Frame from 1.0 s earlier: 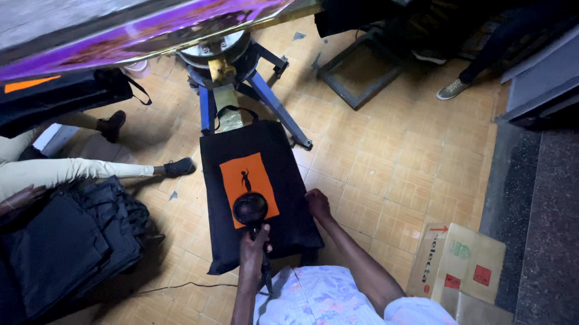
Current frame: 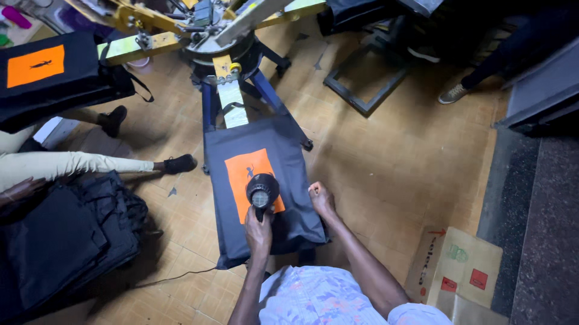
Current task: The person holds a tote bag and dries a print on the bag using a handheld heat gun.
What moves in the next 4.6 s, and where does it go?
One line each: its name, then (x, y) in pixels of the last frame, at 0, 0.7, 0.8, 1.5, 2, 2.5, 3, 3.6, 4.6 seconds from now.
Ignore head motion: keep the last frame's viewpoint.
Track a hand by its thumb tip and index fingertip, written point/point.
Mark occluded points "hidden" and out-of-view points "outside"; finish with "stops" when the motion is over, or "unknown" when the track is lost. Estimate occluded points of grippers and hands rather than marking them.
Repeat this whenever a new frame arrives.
black handheld heat gun: (262, 193) (255, 187) (259, 187) (250, 182) (256, 177) (251, 173) (265, 188) (257, 213) (267, 220)
left hand: (269, 207)/(261, 207) (266, 204)/(255, 203) (267, 204)/(254, 201) (261, 200)/(248, 195) (265, 195)/(252, 189) (265, 191)/(252, 190) (273, 207)/(259, 201) (265, 232)/(252, 229) (273, 252)/(256, 235)
right hand: (310, 188)/(310, 190) (309, 187)/(309, 189) (308, 187)/(309, 188) (309, 188)/(309, 190) (307, 189)/(309, 190) (311, 187)/(312, 189) (311, 186)/(312, 187) (311, 185)/(311, 186) (278, 245)/(279, 250)

